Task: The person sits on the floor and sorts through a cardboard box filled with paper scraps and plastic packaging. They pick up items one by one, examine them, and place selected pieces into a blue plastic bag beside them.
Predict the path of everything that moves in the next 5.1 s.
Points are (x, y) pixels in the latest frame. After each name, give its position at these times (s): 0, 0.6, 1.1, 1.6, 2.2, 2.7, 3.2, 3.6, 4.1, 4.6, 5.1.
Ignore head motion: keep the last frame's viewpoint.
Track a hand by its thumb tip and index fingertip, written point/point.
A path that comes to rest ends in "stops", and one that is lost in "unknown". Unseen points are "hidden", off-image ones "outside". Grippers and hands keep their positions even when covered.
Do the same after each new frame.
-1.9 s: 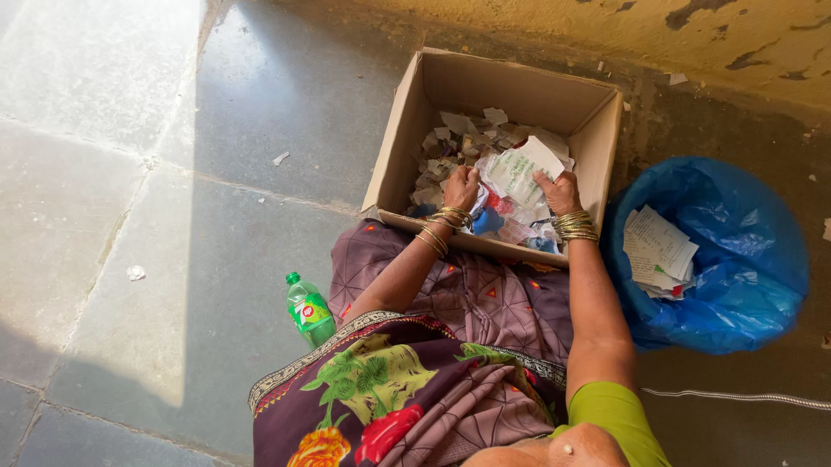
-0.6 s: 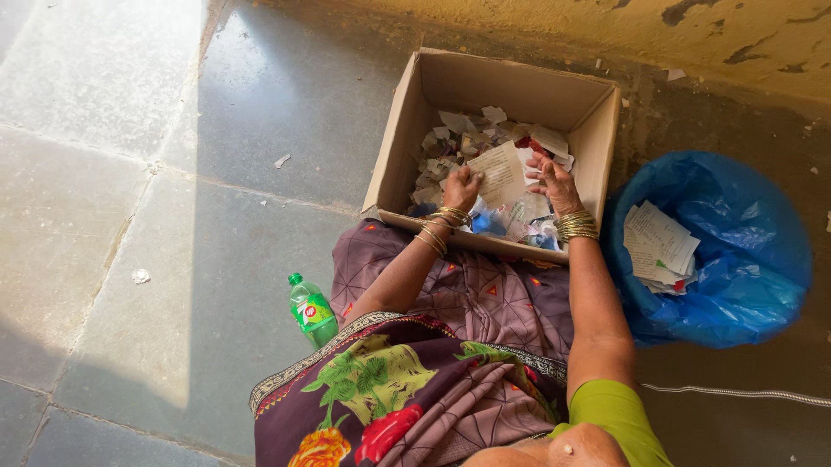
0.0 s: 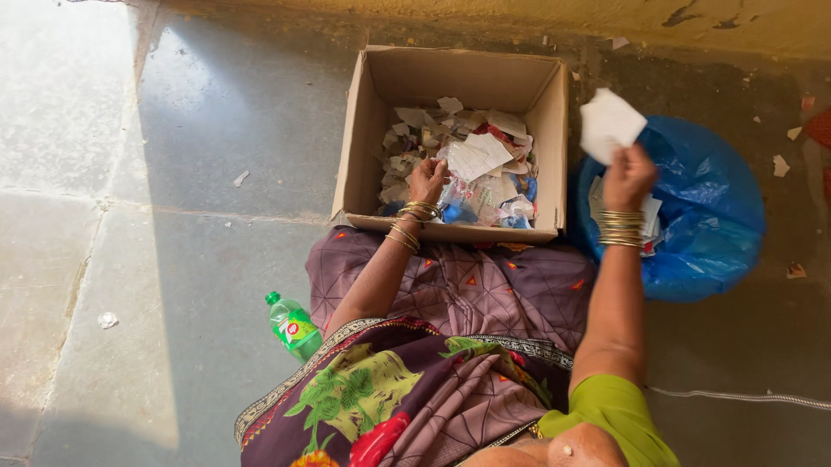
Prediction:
white paper with green print: (609, 125) (618, 210) (585, 217) stops
clear plastic film strip: hidden hidden hidden (461, 169) (460, 173) (457, 166) (513, 133) (674, 162) hidden hidden hidden
right hand: (616, 147)/(611, 148) (633, 209)/(625, 197) (477, 173)/(472, 145) (470, 168)/(463, 154) (485, 145)/(465, 159) (483, 151)/(467, 157) (507, 151)/(503, 150) (663, 171)/(656, 176) (563, 142)/(562, 133) (485, 169)/(468, 157) (491, 142)/(488, 145)

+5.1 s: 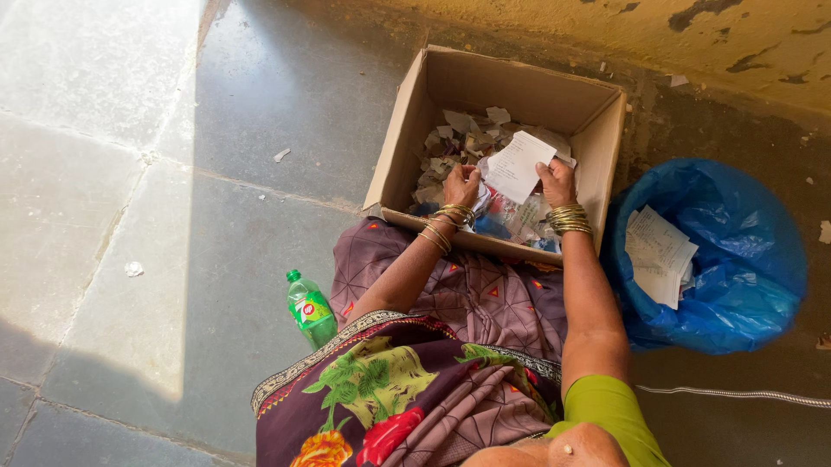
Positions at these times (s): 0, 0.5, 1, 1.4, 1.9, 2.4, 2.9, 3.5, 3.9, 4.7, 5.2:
torn white paper sheet: (518, 166) (508, 171) (516, 162) (681, 180) (653, 235) (653, 235) (653, 235) (653, 235) (653, 235) hidden hidden
cream-backed paper with handwriting: hidden hidden hidden (506, 168) (506, 168) (506, 168) (510, 153) (503, 167) (514, 168) (661, 236) (647, 240)
right hand: (536, 160)/(531, 163) (540, 163)/(540, 148) (531, 166)/(531, 159) (692, 184)/(690, 183) (694, 221)/(717, 213) (525, 192)/(515, 160) (529, 168)/(528, 164) (529, 176)/(531, 147) (532, 164)/(534, 163) (688, 241)/(707, 230) (525, 228)/(506, 197)

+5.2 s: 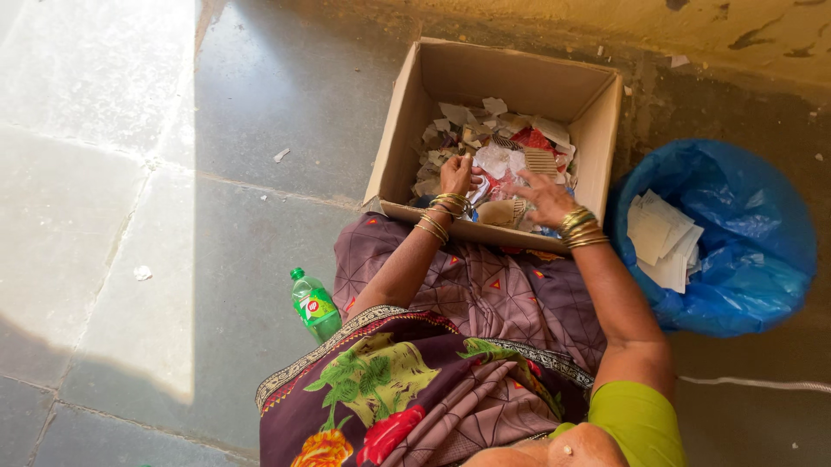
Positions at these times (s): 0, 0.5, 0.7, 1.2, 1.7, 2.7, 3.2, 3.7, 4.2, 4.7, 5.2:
brown cardboard scrap: (499, 213) (501, 184) (510, 176) (505, 176) (588, 152) (650, 226) stops
clear printed plastic wrapper: (523, 203) (523, 203) (523, 203) (523, 203) (523, 203) (523, 203) (510, 183) (511, 175) (506, 175) (506, 178) (520, 181)
left hand: (468, 153)/(473, 160) (471, 150)/(474, 159) (484, 157)/(487, 169) (486, 166)/(485, 163) (476, 152)/(484, 166) (474, 150)/(483, 166) (491, 159)/(487, 162) (499, 175)/(498, 172) (495, 168)/(484, 175) (491, 156)/(485, 164) (483, 150)/(489, 171)
right hand: (527, 221)/(506, 190) (521, 179)/(520, 177) (529, 173)/(529, 168) (510, 188)/(508, 171) (599, 158)/(620, 135) (528, 198)/(531, 181) (531, 186)/(526, 173) (540, 172)/(529, 178) (538, 171)/(540, 155) (527, 180)/(540, 146) (534, 169)/(535, 166)

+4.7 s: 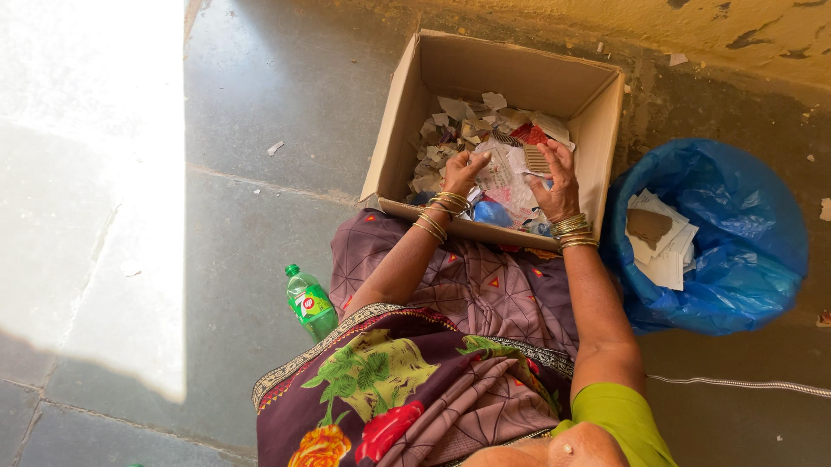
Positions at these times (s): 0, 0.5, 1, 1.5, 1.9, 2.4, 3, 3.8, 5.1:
clear printed plastic wrapper: (505, 175) (519, 179) (702, 191) (644, 228) stops
clear bubble wrap piece: hidden hidden hidden hidden hidden hidden (524, 185) (507, 180) (504, 199)
left hand: (490, 152)/(483, 160) (481, 147)/(488, 168) (488, 158)/(491, 172) (485, 160)/(486, 170) (484, 159)/(484, 165) (487, 160)/(485, 166) (486, 161)/(485, 168) (488, 152)/(490, 168) (502, 185)/(490, 186)
right hand: (526, 178)/(540, 143) (533, 167)/(534, 163) (703, 207)/(702, 196) (547, 173)/(539, 163) (508, 194)/(501, 183) (521, 211)/(507, 200) (526, 203)/(514, 196) (514, 168)/(517, 164) (501, 177)/(507, 178)

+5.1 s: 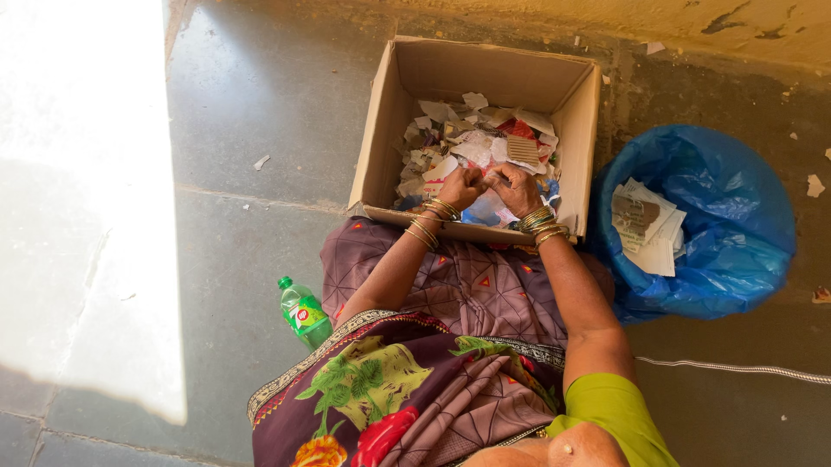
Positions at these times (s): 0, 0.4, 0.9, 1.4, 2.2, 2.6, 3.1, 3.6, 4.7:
clear bubble wrap piece: (488, 200) (511, 175) (586, 210) (676, 252) stops
clear bubble wrap piece: hidden hidden hidden (486, 166) (488, 172) (482, 175) (584, 161) (649, 234) (649, 234)
blue plastic scrap: (478, 214) (478, 214) (478, 214) (478, 214) (478, 214) (478, 214) (478, 214) (478, 214) (501, 180)
left hand: (489, 186)/(476, 187) (472, 166)/(471, 174) (461, 163)/(466, 164) (459, 165)/(463, 165) (474, 157)/(466, 159) (474, 167)/(466, 151) (454, 161)/(452, 152) (456, 159)/(454, 151) (491, 174)/(492, 176)
right hand: (486, 178)/(492, 179) (529, 150)/(527, 157) (688, 203)/(695, 185) (494, 192)/(485, 180) (515, 172)/(508, 160) (508, 170)/(508, 165) (618, 167)/(614, 159) (672, 216)/(677, 206) (520, 181)/(516, 182)

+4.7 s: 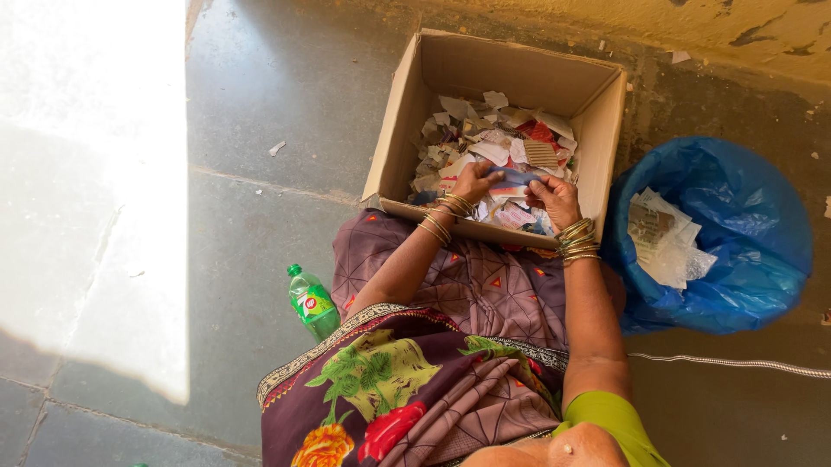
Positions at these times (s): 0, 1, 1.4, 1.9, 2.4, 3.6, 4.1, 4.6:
blue plastic scrap: (514, 180) (569, 167) (692, 228) (660, 207) stops
red dotted scrap: (506, 192) (506, 192) (506, 192) (506, 192) (505, 161) (507, 173) (655, 183) (526, 183)
left hand: (505, 174)/(505, 176) (483, 164)/(482, 166) (482, 160)/(483, 163) (465, 159)/(470, 154) (471, 158)/(473, 155) (491, 167)/(487, 169) (486, 160)/(486, 167) (503, 169)/(500, 175)
right hand: (534, 183)/(529, 183) (591, 175)/(591, 169) (709, 240)/(729, 233) (511, 201)/(499, 193) (518, 176)/(511, 170) (523, 166)/(520, 163) (669, 194)/(667, 185) (540, 181)/(535, 178)

